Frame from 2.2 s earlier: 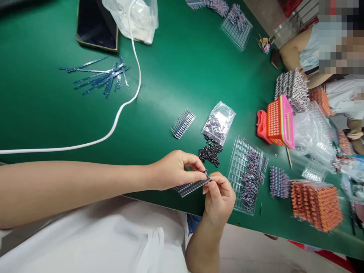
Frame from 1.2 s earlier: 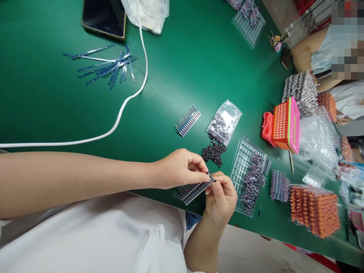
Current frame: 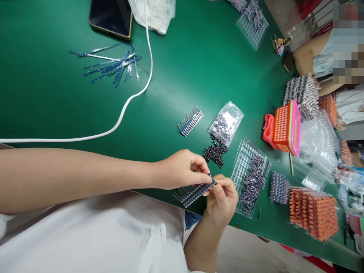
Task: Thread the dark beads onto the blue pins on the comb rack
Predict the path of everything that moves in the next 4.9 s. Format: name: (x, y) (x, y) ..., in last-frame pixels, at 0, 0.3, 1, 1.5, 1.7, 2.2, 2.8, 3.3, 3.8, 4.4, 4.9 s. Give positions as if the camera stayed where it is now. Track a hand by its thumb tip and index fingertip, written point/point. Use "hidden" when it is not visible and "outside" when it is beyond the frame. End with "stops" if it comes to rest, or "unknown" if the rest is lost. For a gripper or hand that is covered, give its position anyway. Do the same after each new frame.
blue pin with dark bead: (213, 181) (212, 181) (209, 184) (209, 184) (208, 184) (207, 184) (206, 184) (206, 183) (209, 177) stops
left hand: (213, 182)/(207, 181) (212, 182)/(207, 182) (210, 185)/(204, 187) (210, 183)/(203, 186) (208, 183)/(202, 186) (207, 182)/(200, 186) (206, 182)/(200, 187) (207, 181)/(199, 184) (210, 177)/(202, 177) (210, 178)/(202, 179) (208, 178)/(201, 182)
right hand: (216, 183)/(215, 185) (214, 183)/(213, 185) (209, 187)/(209, 185) (208, 185)/(209, 184) (208, 185)/(209, 183) (206, 184)/(209, 182) (206, 185)/(207, 183) (206, 183)/(206, 181) (211, 181)/(210, 177) (211, 181)/(209, 178) (210, 182)/(208, 179)

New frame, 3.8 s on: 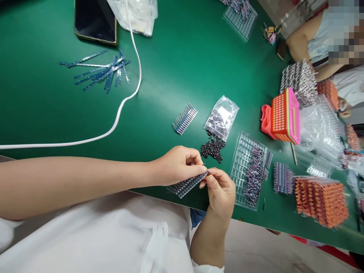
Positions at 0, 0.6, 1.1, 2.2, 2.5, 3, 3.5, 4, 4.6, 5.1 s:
comb rack of blue pins: (189, 184) (189, 183) (190, 183) (197, 178) (197, 178) (197, 176) (194, 173) (193, 167) (191, 164) (192, 163)
blue pin with dark bead: (207, 172) (207, 172) (207, 173) (209, 172) (208, 172) (212, 171) (269, 159) hidden hidden hidden
left hand: (207, 171)/(199, 173) (207, 172)/(199, 174) (205, 172)/(198, 177) (209, 175)/(208, 170) (208, 171)/(205, 176) (212, 170)/(204, 174) (211, 167)/(203, 170) (207, 157)/(200, 160) (205, 153)/(198, 156) (205, 154)/(198, 157)
right hand: (209, 176)/(208, 172) (210, 176)/(207, 173) (208, 177)/(207, 174) (213, 175)/(211, 174) (213, 176)/(211, 174) (223, 179)/(219, 177) (271, 163)/(268, 163) (225, 175)/(222, 169) (211, 166)/(206, 161) (215, 167)/(211, 165)

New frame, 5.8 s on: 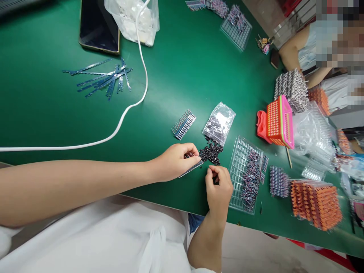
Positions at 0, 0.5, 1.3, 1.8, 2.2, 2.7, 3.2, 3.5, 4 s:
comb rack of blue pins: (191, 168) (191, 168) (193, 171) (200, 184) (202, 184) (201, 182) (202, 182) (202, 182) (198, 179)
blue pin with dark bead: hidden hidden (205, 171) (213, 175) (213, 175) (210, 173) (213, 173) (213, 173) (209, 173)
left hand: (203, 159)/(196, 162) (203, 159)/(197, 161) (205, 165)/(201, 167) (210, 182)/(206, 182) (207, 181)/(205, 184) (207, 179)/(205, 181) (207, 179)/(205, 181) (206, 180)/(205, 182) (204, 179)/(206, 182)
right hand: (212, 170)/(209, 169) (210, 171)/(207, 169) (206, 173)/(204, 175) (216, 176)/(215, 179) (214, 176)/(213, 178) (210, 177)/(212, 175) (212, 177)/(214, 174) (211, 176)/(214, 173) (209, 175)/(211, 173)

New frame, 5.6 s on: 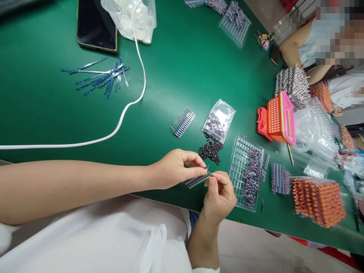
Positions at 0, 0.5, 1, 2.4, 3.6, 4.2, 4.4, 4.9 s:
comb rack of blue pins: (197, 180) (192, 184) (191, 184) (187, 189) (186, 188) (186, 187) (189, 186) (191, 183)
blue pin with dark bead: (210, 174) (208, 175) (208, 175) (204, 179) (202, 179) (202, 178) (205, 175) (206, 174)
left hand: (208, 173)/(206, 174) (207, 174)/(203, 176) (206, 174)/(202, 176) (202, 177)/(198, 180) (201, 178)/(196, 182) (202, 177)/(197, 180) (205, 174)/(200, 176) (205, 173)/(199, 176)
right hand: (212, 177)/(211, 178) (210, 178)/(209, 177) (209, 177)/(209, 178) (206, 180)/(204, 179) (202, 180)/(203, 179) (202, 178)/(201, 178) (206, 177)/(205, 175) (207, 178)/(206, 175)

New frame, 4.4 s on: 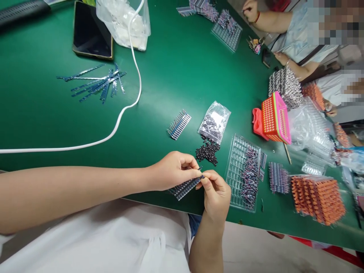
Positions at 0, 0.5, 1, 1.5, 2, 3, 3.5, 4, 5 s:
comb rack of blue pins: (186, 187) (188, 185) (189, 185) (193, 181) (190, 184) (191, 178) (190, 171) (186, 163) (193, 173)
blue pin with dark bead: (202, 176) (203, 175) (204, 175) (206, 172) (205, 172) (269, 170) hidden hidden hidden
left hand: (202, 175)/(197, 178) (202, 174)/(197, 178) (202, 177)/(200, 177) (202, 174)/(201, 175) (203, 176)/(200, 176) (205, 170)/(195, 172) (204, 161)/(196, 164) (199, 150)/(193, 154) (202, 167)/(200, 170)
right hand: (203, 178)/(202, 176) (204, 179)/(204, 176) (206, 178)/(204, 177) (210, 178)/(207, 175) (209, 177)/(208, 175) (270, 177)/(265, 174) (257, 169)/(256, 163) (204, 168)/(201, 160) (204, 174)/(201, 174)

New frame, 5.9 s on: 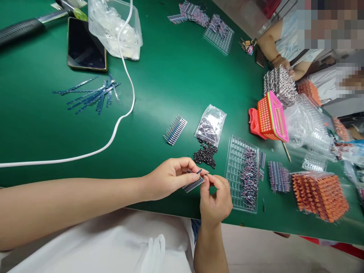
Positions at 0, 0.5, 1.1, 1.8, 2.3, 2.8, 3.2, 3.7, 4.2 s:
comb rack of blue pins: (193, 184) (192, 179) (190, 182) (191, 184) (188, 184) (186, 188) stops

